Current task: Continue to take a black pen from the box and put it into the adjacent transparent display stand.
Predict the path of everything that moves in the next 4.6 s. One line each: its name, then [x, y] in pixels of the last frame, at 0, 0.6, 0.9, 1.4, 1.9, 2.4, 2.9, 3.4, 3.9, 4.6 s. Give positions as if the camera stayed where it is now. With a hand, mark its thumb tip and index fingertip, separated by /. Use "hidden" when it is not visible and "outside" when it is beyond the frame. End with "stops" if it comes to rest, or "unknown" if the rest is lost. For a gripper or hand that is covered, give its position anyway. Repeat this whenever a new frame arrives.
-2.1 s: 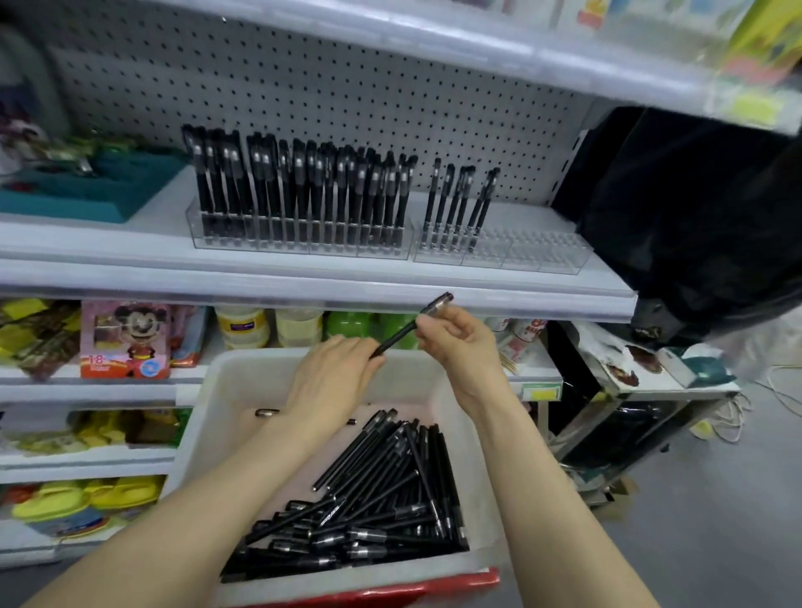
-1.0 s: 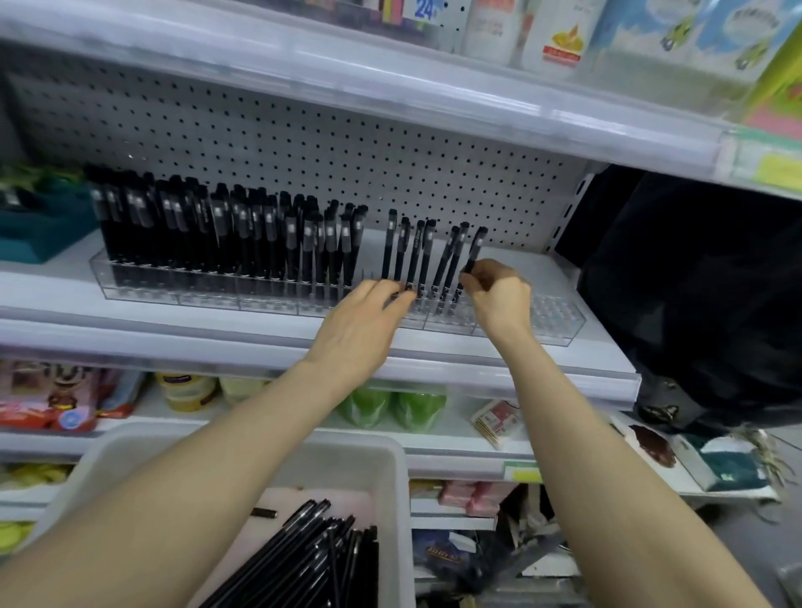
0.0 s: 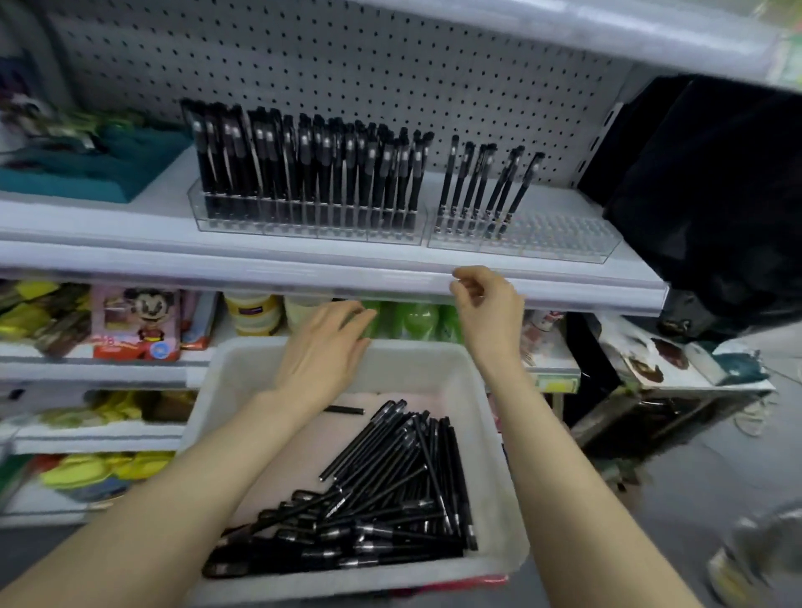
black pen: hidden hidden [412, 359] [460, 287] [572, 159] [530, 186] stops
black pen: hidden hidden hidden hidden hidden hidden hidden hidden [383, 429] [437, 302]
left hand: [361, 340]/[366, 313] [356, 367]/[359, 333] [399, 374]/[401, 361] [451, 285]/[450, 281] [456, 244]/[469, 210] [454, 250]/[469, 214] [446, 259]/[458, 218] [358, 371]/[366, 340] [354, 383]/[364, 337] [416, 331]/[413, 336]
right hand: [458, 284]/[454, 275] [406, 388]/[414, 392] [443, 321]/[446, 330] [469, 292]/[467, 282] [566, 165]/[568, 164] [526, 199]/[528, 201] [525, 207]/[543, 192] [447, 324]/[445, 312] [383, 422]/[399, 399] [432, 308]/[442, 303]

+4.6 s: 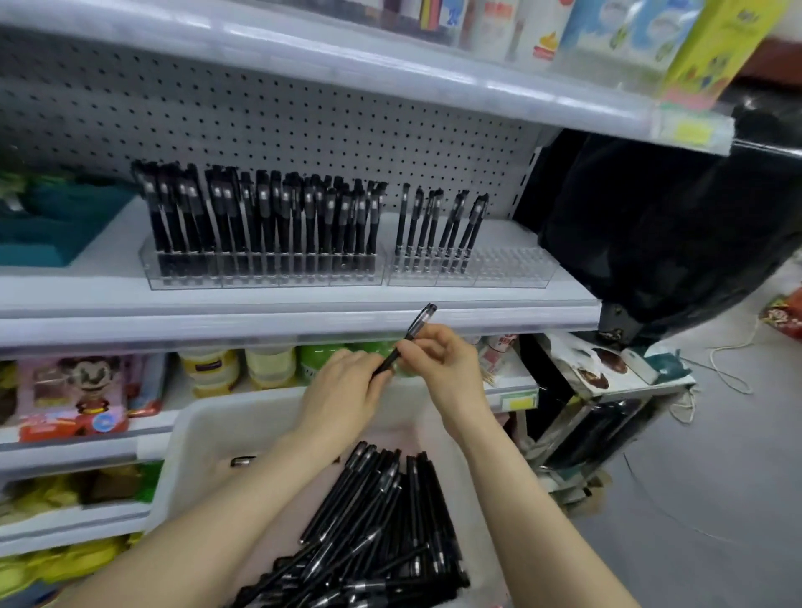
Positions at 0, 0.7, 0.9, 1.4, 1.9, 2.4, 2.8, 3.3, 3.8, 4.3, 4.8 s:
black pen: [405, 340] [516, 204] [496, 209] [487, 226] stops
black pen: hidden hidden hidden hidden hidden [340, 482] [336, 473] [376, 387] [481, 293] [517, 211] [495, 225]
left hand: [388, 370]/[384, 375] [417, 283]/[435, 248] [415, 284]/[433, 251] [419, 286]/[435, 252] [368, 341]/[374, 317] [315, 411]/[323, 380] [317, 415]/[326, 379] [352, 397]/[349, 390] [446, 312]/[444, 287] [438, 288]/[448, 256] [440, 286]/[450, 254]
right hand: [402, 347]/[410, 341] [522, 198]/[520, 198] [496, 205]/[496, 205] [485, 234]/[484, 237] [452, 291]/[449, 280] [362, 452]/[350, 444] [358, 475]/[358, 462] [383, 386]/[385, 389] [476, 297]/[472, 297] [521, 204]/[515, 207] [492, 228]/[489, 238]

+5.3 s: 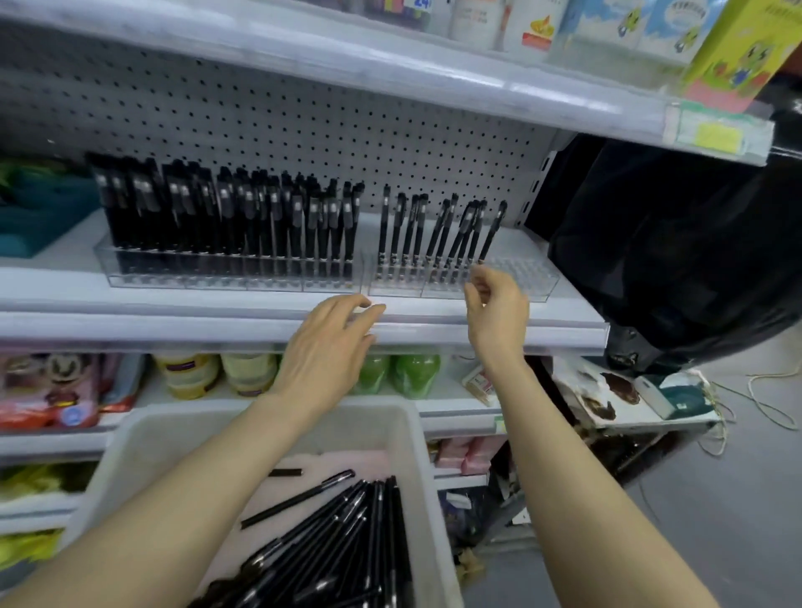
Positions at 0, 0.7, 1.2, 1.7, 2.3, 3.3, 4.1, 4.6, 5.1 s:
black pen: [298, 498] [306, 498] [316, 441] [407, 346] [528, 225] [498, 240] stops
black pen: [278, 473] [278, 473] [278, 473] [278, 473] [278, 473] [278, 473] [254, 475] [308, 468] [425, 339]
left hand: [366, 338]/[374, 306] [273, 433]/[283, 395] [295, 435]/[305, 407] [380, 374]/[367, 380] [430, 301]/[432, 266] [388, 331]/[393, 300] [247, 422]/[263, 394] [247, 411]/[263, 393] [353, 337]/[363, 320]
right hand: [471, 285]/[470, 274] [326, 500]/[322, 486] [323, 452]/[321, 449] [396, 360]/[395, 355] [532, 222]/[530, 220] [497, 274]/[500, 259] [279, 482]/[275, 469] [336, 480]/[335, 476] [410, 332]/[409, 361]

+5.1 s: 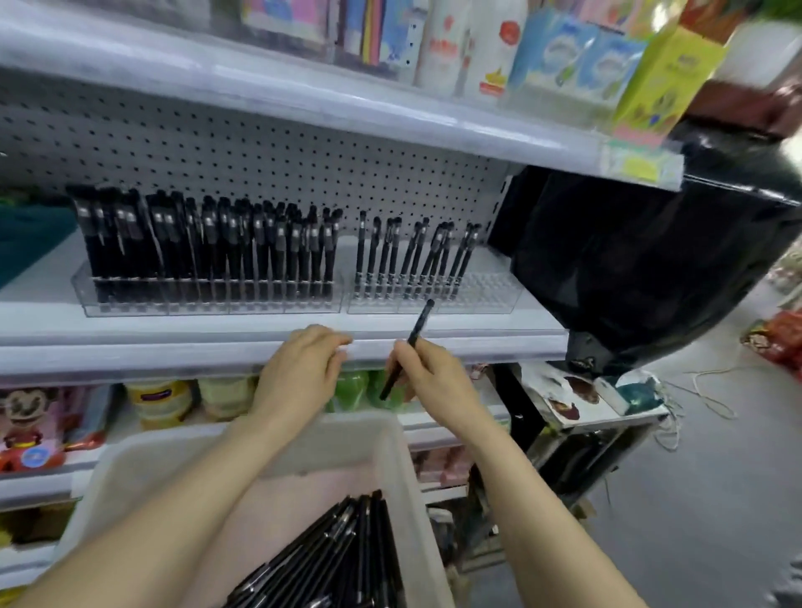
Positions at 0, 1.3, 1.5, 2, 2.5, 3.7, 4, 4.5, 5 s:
black pen: [407, 350] [478, 258] stops
black pen: hidden hidden hidden hidden [295, 531] [371, 409] [475, 307] [498, 238] [487, 258]
left hand: [339, 352]/[347, 335] [409, 308]/[414, 279] [387, 324]/[394, 292] [292, 436]/[294, 407] [281, 444]/[295, 408] [362, 363]/[369, 342] [419, 308]/[423, 270] [407, 312]/[413, 283] [406, 316]/[415, 283]
right hand: [394, 344]/[394, 371] [469, 267]/[472, 270] [486, 277]/[487, 259] [355, 461]/[345, 455] [317, 536]/[311, 497] [364, 404]/[360, 398] [471, 307]/[472, 300] [496, 248]/[495, 248] [484, 274]/[483, 276]

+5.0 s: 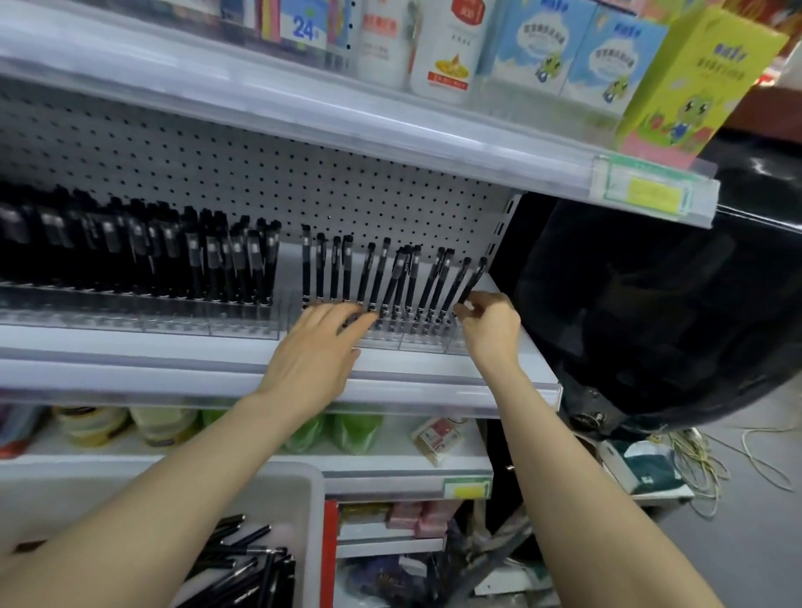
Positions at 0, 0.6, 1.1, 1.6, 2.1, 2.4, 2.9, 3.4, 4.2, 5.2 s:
black pen: hidden hidden hidden outside [112, 534] [237, 439] [469, 341] [480, 287] [472, 291] [472, 291]
left hand: [353, 352]/[368, 314] [76, 491]/[103, 455] [55, 511]/[85, 460] [55, 509]/[88, 458] [80, 515]/[113, 491] [191, 472]/[201, 469] [368, 371]/[378, 330] [370, 351]/[375, 312] [284, 385]/[296, 353] [133, 505]/[155, 467]
right hand: [461, 308]/[461, 310] [202, 512]/[201, 479] outside outside [142, 562]/[138, 567] [235, 444]/[255, 432] [476, 339]/[473, 343] [483, 283]/[484, 281] [438, 344]/[439, 323] [220, 592]/[201, 565]

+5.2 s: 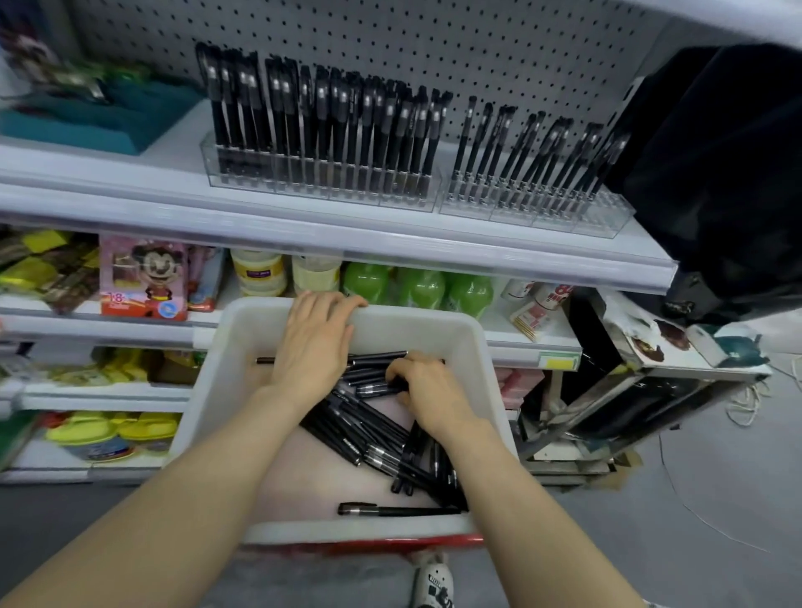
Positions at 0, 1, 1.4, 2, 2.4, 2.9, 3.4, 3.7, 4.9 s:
black pen: [376, 380] [638, 209] [663, 148] [622, 164] [624, 168] [624, 168] [624, 168] [624, 168] hidden
black pen: hidden hidden hidden hidden hidden hidden [375, 372] [384, 335] [691, 151]
left hand: [346, 328]/[358, 303] [536, 216]/[562, 180] [544, 218]/[555, 190] [542, 223]/[557, 188] [459, 251]/[468, 220] [354, 323]/[359, 297] [353, 322]/[364, 295] [388, 332]/[386, 328] [550, 223]/[548, 191]
right hand: [408, 394]/[389, 378] [655, 196]/[641, 209] [674, 138]/[671, 144] [617, 178]/[616, 181] [588, 207]/[600, 187] [407, 341]/[397, 340] [402, 376]/[398, 362] [395, 349]/[391, 347] [695, 149]/[702, 147]

